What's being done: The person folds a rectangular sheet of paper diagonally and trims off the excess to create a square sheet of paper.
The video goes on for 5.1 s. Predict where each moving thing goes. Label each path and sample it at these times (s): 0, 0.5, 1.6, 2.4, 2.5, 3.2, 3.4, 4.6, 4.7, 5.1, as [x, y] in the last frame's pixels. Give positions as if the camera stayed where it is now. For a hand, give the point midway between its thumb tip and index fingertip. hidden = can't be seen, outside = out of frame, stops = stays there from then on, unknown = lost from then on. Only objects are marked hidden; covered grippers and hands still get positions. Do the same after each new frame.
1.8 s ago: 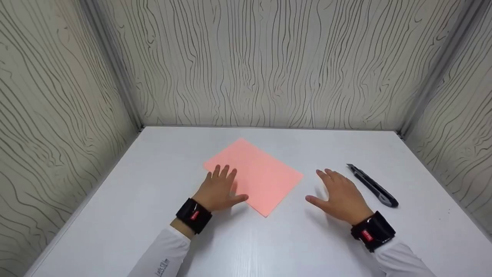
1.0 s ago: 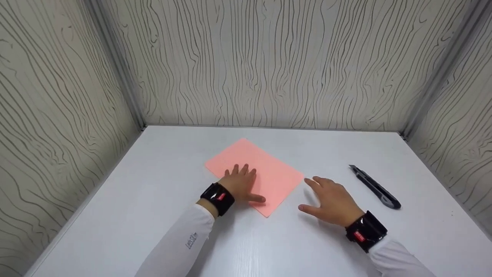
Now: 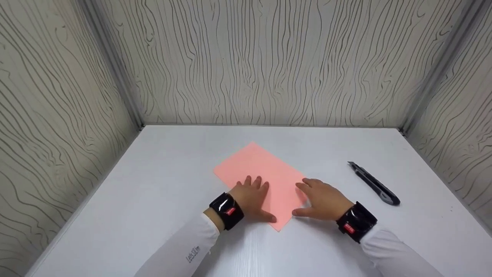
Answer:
left hand: [277, 207] [276, 212] [271, 210] [272, 213] [271, 213] [268, 211] [268, 209] [268, 203] [267, 200] [267, 198]
right hand: [301, 205] [298, 212] [306, 208] [305, 211] [304, 211] [303, 205] [305, 205] [311, 217] [314, 214] [314, 206]

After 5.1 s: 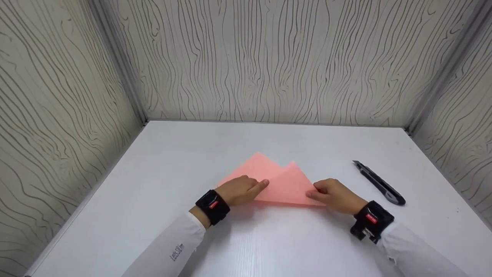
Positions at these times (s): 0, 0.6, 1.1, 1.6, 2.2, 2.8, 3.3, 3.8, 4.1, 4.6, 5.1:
left hand: [271, 195] [276, 188] [284, 197] stops
right hand: [318, 205] [316, 202] [311, 203] [311, 202] [312, 201] [314, 200] [334, 209] [337, 211] [337, 210] [340, 207] [304, 207]

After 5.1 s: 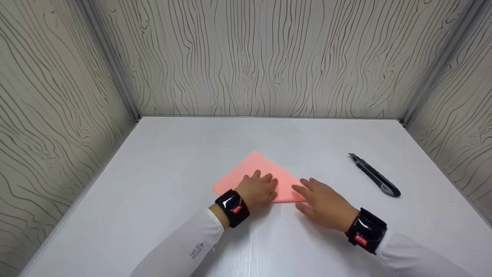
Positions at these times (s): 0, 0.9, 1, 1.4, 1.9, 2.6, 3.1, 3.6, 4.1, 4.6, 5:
left hand: [282, 193] [283, 195] [283, 195] [282, 197] [280, 199] [285, 215] [288, 215] [287, 216] [267, 215] [249, 218] [245, 221]
right hand: [301, 202] [290, 216] [290, 216] [290, 217] [289, 217] [290, 216] [292, 215] [308, 217] [323, 216] [333, 215] [333, 215]

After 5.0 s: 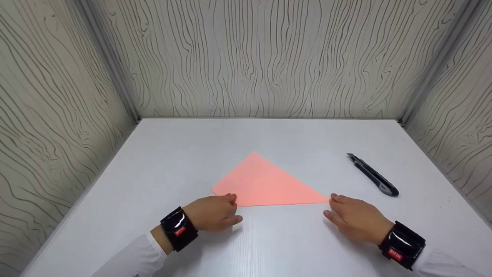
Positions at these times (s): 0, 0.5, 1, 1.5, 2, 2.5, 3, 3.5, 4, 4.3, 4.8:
pink sheet of paper: [264, 184] [263, 184] [270, 190] [274, 190] [275, 190] [275, 190] [277, 190] [278, 188] [285, 175] [289, 175] [295, 179]
left hand: [244, 222] [234, 222] [241, 211] [245, 194] [247, 185] [243, 184] [254, 187] [256, 188] [258, 174] [263, 172] [262, 174]
right hand: [332, 214] [326, 213] [289, 203] [285, 206] [285, 206] [285, 206] [285, 206] [288, 200] [305, 165] [304, 169] [308, 171]

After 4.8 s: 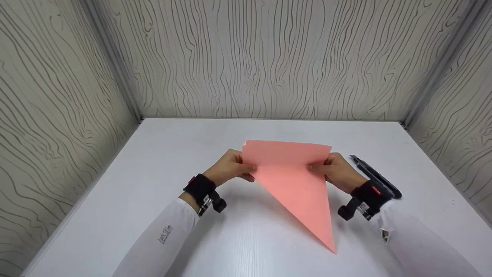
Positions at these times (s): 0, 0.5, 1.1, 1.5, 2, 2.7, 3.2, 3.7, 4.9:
pink sheet of paper: [297, 181] [303, 185] [305, 190] [302, 184] [303, 188] [302, 191] [302, 195] [301, 196] [299, 206]
left hand: [264, 175] [265, 173] [260, 170] [264, 172] [263, 171] [261, 168] [273, 181] [271, 185] [278, 184]
right hand: [311, 172] [313, 169] [316, 170] [313, 167] [316, 168] [321, 175] [313, 173] [314, 171] [293, 189]

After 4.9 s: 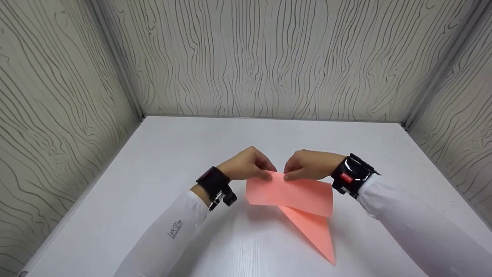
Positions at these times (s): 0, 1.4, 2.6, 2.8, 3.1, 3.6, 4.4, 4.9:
pink sheet of paper: [300, 205] [303, 209] [298, 182] [297, 177] [296, 171] [290, 172] [292, 182] [290, 185]
left hand: [280, 183] [273, 186] [280, 167] [279, 164] [279, 161] [274, 157] [263, 163] [258, 160]
right hand: [294, 188] [298, 192] [293, 171] [293, 169] [295, 167] [302, 167] [314, 175] [319, 176]

